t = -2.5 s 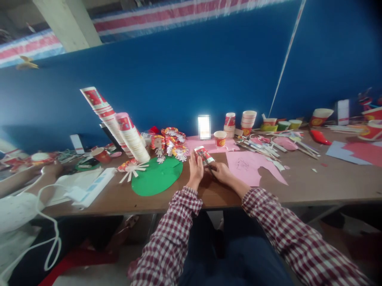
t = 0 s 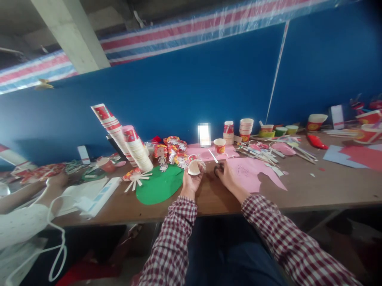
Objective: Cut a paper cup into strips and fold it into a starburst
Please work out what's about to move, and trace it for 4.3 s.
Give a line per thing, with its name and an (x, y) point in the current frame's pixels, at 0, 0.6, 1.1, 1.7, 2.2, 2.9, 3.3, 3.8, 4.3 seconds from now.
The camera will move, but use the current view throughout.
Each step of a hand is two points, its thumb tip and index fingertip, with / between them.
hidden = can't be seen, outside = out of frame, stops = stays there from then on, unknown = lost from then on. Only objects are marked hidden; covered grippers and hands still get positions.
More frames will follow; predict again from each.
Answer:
red and white paper cup cut into strips: (195, 166) (196, 167) (197, 166) (197, 164) (198, 165) (206, 165) (205, 166) (199, 164) (195, 162)
left hand: (189, 166)/(195, 163) (191, 165)/(197, 163) (191, 166)/(197, 163) (192, 164)/(195, 162) (199, 166)/(192, 163) (200, 165)/(198, 162) (199, 165)/(201, 164) (193, 164)/(193, 163) (188, 163)/(190, 163)

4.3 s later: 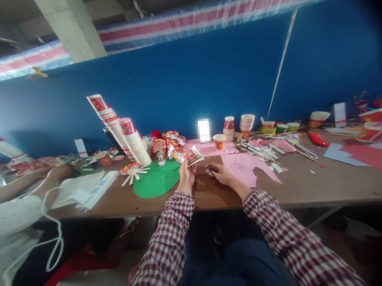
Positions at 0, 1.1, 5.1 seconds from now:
black-handled scissors: hidden (210, 169) (217, 159)

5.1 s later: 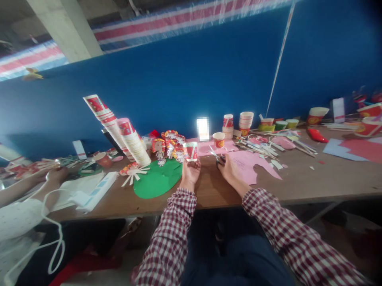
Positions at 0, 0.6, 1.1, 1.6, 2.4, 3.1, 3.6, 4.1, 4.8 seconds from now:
red and white paper cup cut into strips: (191, 152) (191, 154) (194, 152) (195, 154) (212, 158) (203, 165) (209, 164) (209, 167) (206, 172)
black-handled scissors: (217, 157) (214, 166) (213, 165) (213, 168) hidden (226, 161) stops
left hand: (187, 157)/(193, 156) (189, 160)/(194, 156) (190, 159)/(195, 158) (190, 159)/(196, 158) (195, 160)/(209, 161) (189, 161)/(196, 161) (212, 178)/(203, 157) unknown
right hand: (219, 163)/(221, 155) (221, 163)/(220, 164) (220, 163)/(218, 163) (218, 163)/(214, 159) (220, 163)/(218, 161) (214, 164)/(211, 162) (213, 160)/(210, 159) (216, 160)/(204, 162) (213, 164)/(205, 164)

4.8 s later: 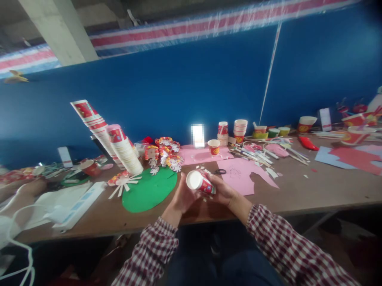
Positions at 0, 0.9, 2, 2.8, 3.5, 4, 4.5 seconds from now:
red and white paper cup cut into strips: (201, 183) (194, 176) (197, 169) (200, 171) (202, 169) (205, 170) (197, 169)
left hand: (185, 172)/(199, 171) (182, 174)/(183, 175) (192, 176)/(188, 170) (198, 177)/(199, 172) (197, 175)/(193, 172) (197, 176)/(197, 173) (196, 169)/(198, 168)
right hand: (207, 174)/(200, 174) (200, 169)/(201, 171) (199, 178)/(194, 173) (203, 184)/(198, 182) (202, 183)/(196, 183) (202, 182)/(197, 183) (206, 184)/(202, 178)

